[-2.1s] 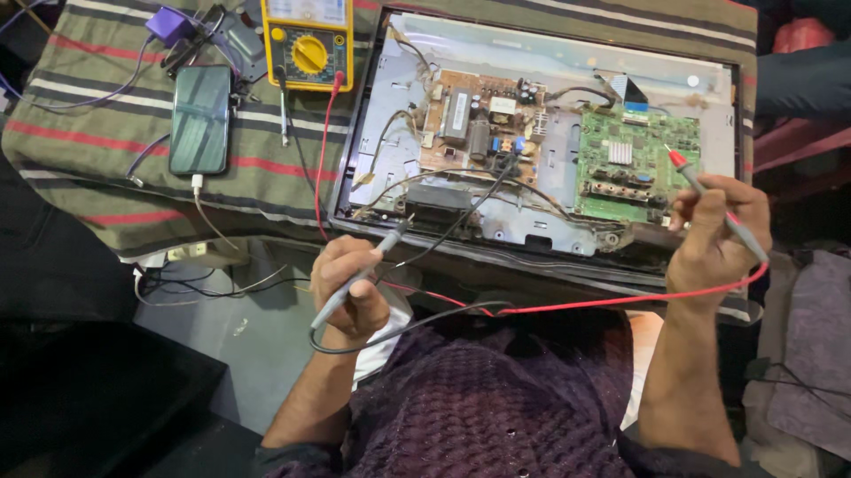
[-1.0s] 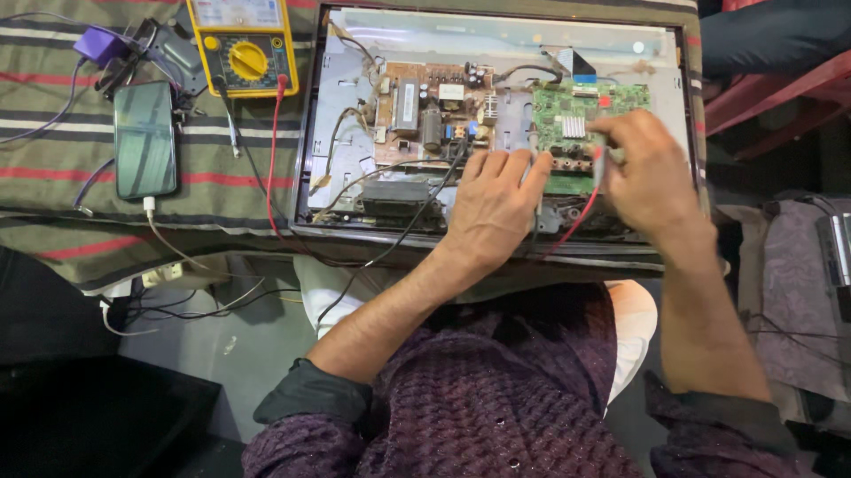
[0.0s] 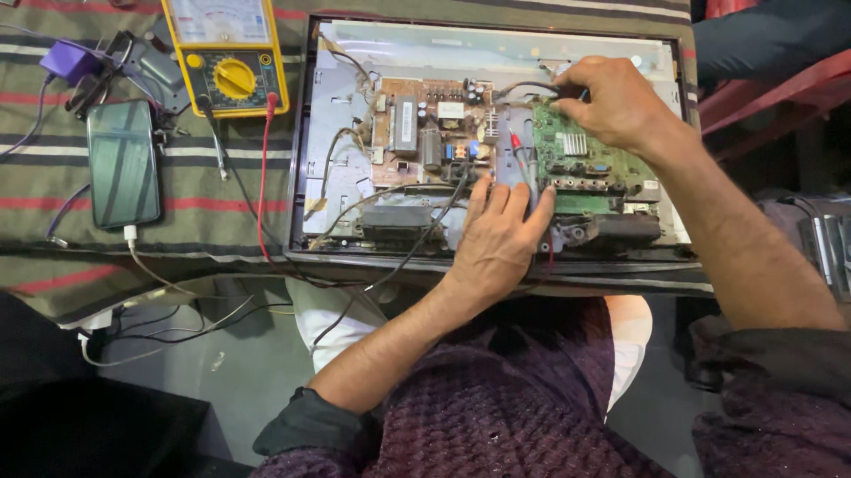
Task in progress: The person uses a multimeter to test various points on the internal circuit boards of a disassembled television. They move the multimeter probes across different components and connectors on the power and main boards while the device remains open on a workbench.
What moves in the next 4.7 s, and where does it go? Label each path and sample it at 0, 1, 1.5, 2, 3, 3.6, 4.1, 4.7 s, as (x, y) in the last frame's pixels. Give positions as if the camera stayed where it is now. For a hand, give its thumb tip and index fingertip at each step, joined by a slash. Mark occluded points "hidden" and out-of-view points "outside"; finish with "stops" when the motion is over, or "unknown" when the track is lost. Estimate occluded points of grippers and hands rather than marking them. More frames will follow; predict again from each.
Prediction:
grey multimeter probe with black lead: (533, 189) (530, 182) (531, 181) (531, 184) (529, 187) (521, 202) stops
left hand: (528, 224)/(547, 189) (526, 224)/(541, 192) (530, 227)/(542, 191) (537, 232)/(542, 191) (535, 232)/(539, 194) (524, 241)/(532, 199) (526, 246)/(534, 203) (525, 239)/(532, 200)
right hand: (556, 106)/(559, 84) (549, 97)/(558, 86) (552, 96)/(559, 85) (554, 96)/(561, 85) (548, 93)/(559, 86) (543, 96)/(545, 86) (541, 84)/(542, 75) (541, 105)/(542, 84)

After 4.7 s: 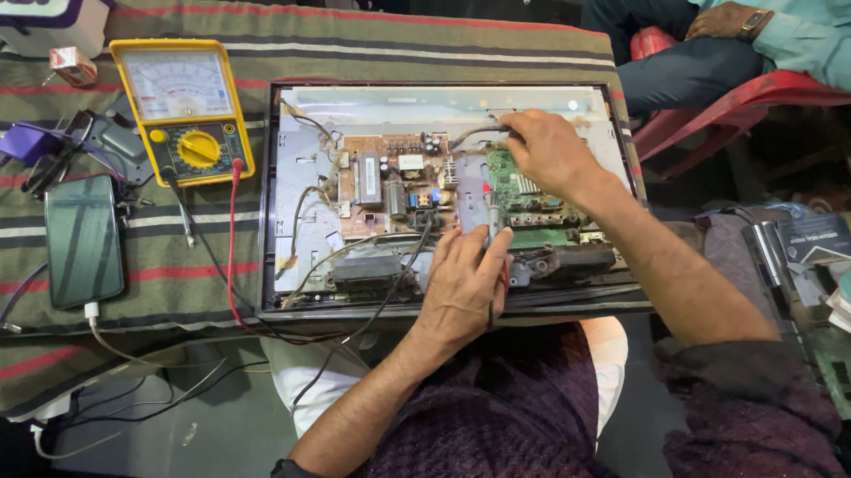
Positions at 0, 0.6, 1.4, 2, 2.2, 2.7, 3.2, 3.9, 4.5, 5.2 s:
grey multimeter probe with red tip and lead: (492, 212) (492, 212) (501, 208) (511, 206) (517, 210) (555, 200) (562, 195) (404, 157) (305, 172) (341, 101)
grey multimeter probe with black lead: (496, 236) (486, 240) (494, 241) (500, 235) (500, 236) (405, 319) (192, 333) (191, 279) (177, 284) (171, 286)
left hand: (505, 267)/(507, 230) (494, 268)/(504, 230) (503, 274)/(512, 242) (501, 277)/(515, 242) (499, 282)/(513, 246) (414, 314)/(412, 298) (195, 337)/(180, 306) (186, 281)/(190, 250) (174, 284)/(180, 253) (166, 284)/(176, 254)
right hand: (504, 142)/(503, 123) (521, 207)/(513, 174) (511, 242)/(505, 211) (516, 234)/(508, 200) (515, 226)/(509, 194) (533, 197)/(533, 169) (549, 183)/(545, 167) (402, 151)/(391, 149) (345, 175)/(335, 174) (354, 96)/(342, 93)

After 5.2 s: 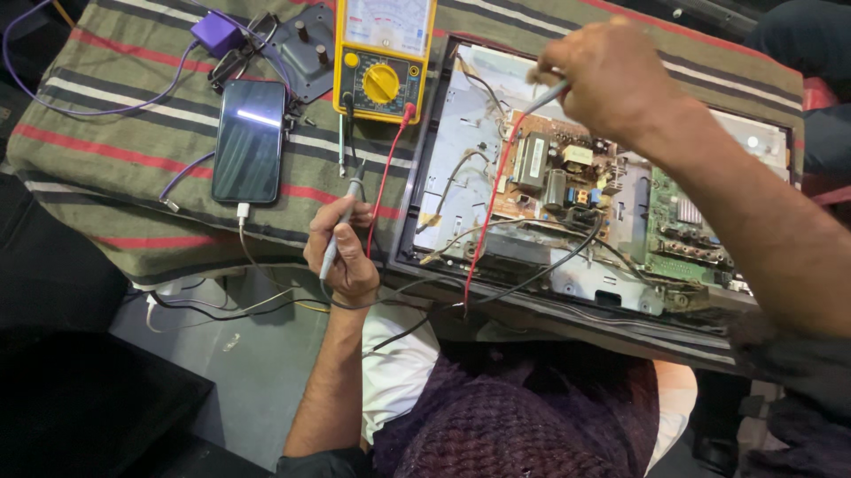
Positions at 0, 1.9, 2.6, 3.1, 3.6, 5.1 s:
grey multimeter probe with red tip and lead: (558, 89) hidden hidden hidden hidden (824, 285)
grey multimeter probe with black lead: (340, 227) (351, 224) (359, 215) (357, 214) (319, 223) (353, 283)
left hand: (343, 225)/(348, 196) (358, 225)/(356, 199) (372, 213)/(363, 189) (371, 211)/(360, 190) (308, 229)/(322, 196) (372, 280)/(348, 259)

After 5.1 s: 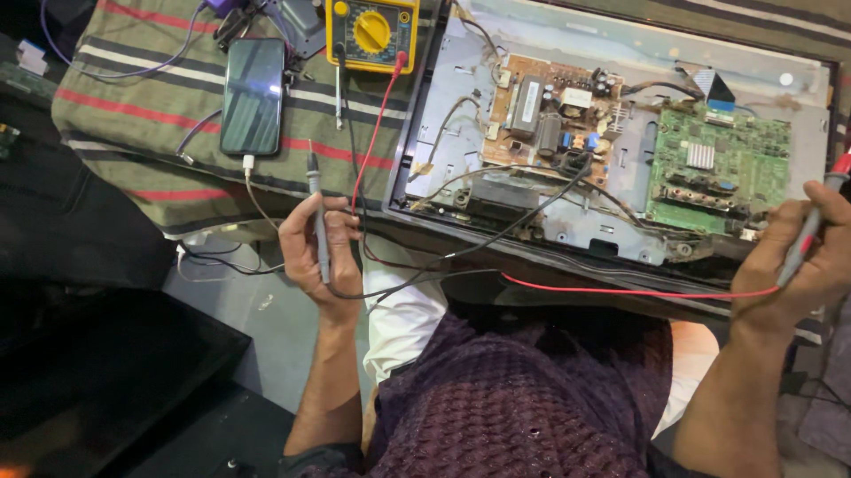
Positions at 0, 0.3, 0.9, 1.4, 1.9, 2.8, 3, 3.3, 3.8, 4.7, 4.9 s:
grey multimeter probe with red tip and lead: (811, 226) (809, 218) (805, 229) (794, 260) hidden hidden hidden (791, 259) (745, 260) (456, 263) (455, 263)
grey multimeter probe with black lead: (319, 219) (341, 215) (367, 188) (360, 184) (371, 188) (405, 202) (412, 199) (423, 186) (431, 173) (404, 198) (402, 195)
left hand: (336, 217)/(314, 197) (353, 211)/(337, 191) (375, 181)/(364, 155) (372, 176)/(363, 153) (385, 179)/(386, 163) (425, 211)/(427, 190) (427, 211)/(433, 185) (419, 214)/(432, 191) (426, 206)/(432, 194) (423, 204)/(422, 189) (422, 203)/(422, 186)
right hand: (795, 215)/(805, 198) (791, 213)/(797, 198) (795, 210)/(799, 194) (789, 222)/(762, 227) (786, 224)/(761, 222) (783, 224)/(757, 223) (785, 224)/(756, 224) (786, 221)/(760, 225) (722, 238)/(707, 218) (445, 252)/(446, 229) (442, 251)/(442, 230)

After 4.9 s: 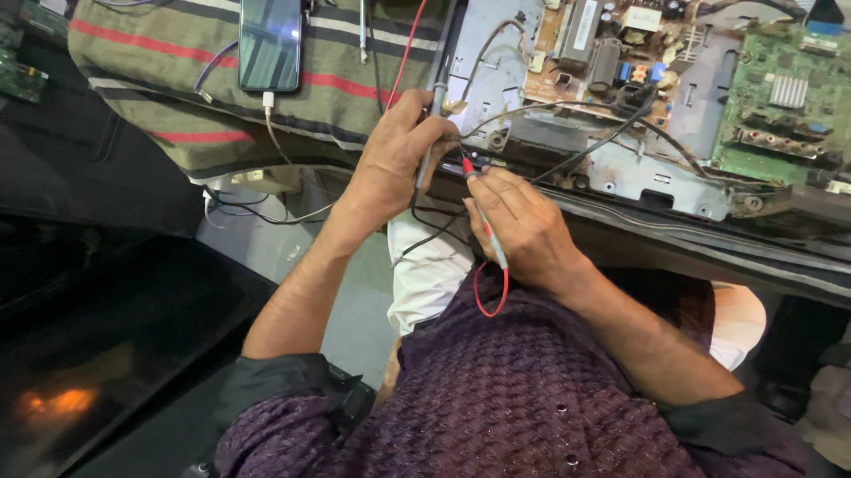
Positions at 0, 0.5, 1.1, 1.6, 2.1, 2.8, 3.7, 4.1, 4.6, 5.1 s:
grey multimeter probe with black lead: (429, 139) (430, 134) (420, 128) (415, 135) (373, 140) (412, 169) (409, 167) (413, 170) (417, 176) (404, 174)
long thin dusty wire with small connector: (572, 104) (572, 101) (565, 94) (556, 109) (539, 109) (535, 103) (546, 121) (552, 120) stops
left hand: (451, 149)/(452, 129) (449, 144)/(445, 127) (450, 133)/(443, 120) (449, 131)/(438, 129) (403, 128)/(398, 119) (432, 146)/(418, 142) (428, 143)/(440, 144) (431, 145)/(440, 143) (434, 150)/(437, 152) (432, 151)/(439, 150)
right hand: (471, 202)/(472, 178) (469, 201)/(470, 176) (469, 204)/(472, 181) (469, 203)/(472, 180) (460, 196)/(460, 173) (456, 197)/(454, 174) (465, 205)/(459, 181) (467, 195)/(465, 172) stops

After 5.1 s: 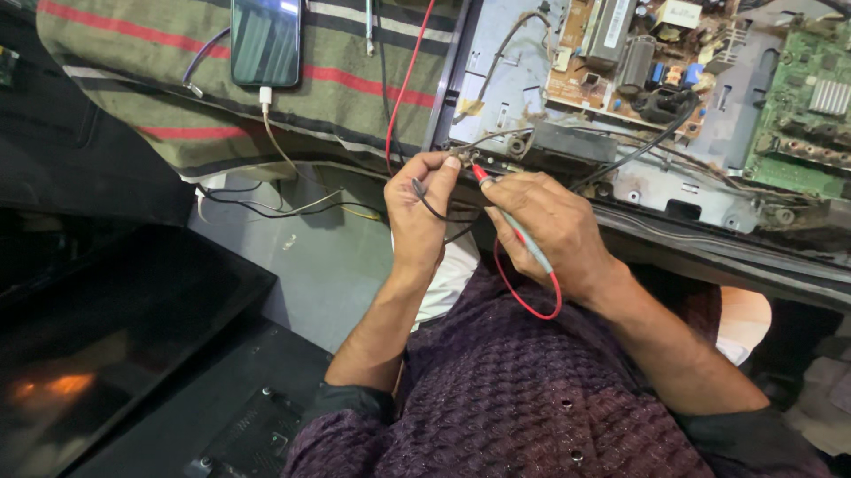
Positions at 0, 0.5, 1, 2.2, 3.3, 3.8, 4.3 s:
grey multimeter probe with red tip and lead: (513, 220) (514, 227) (515, 227) (520, 232) (522, 239) (522, 228) (518, 233)
grey multimeter probe with black lead: (422, 185) (432, 180) (425, 189) (426, 189) (441, 177) (434, 182) (439, 188)

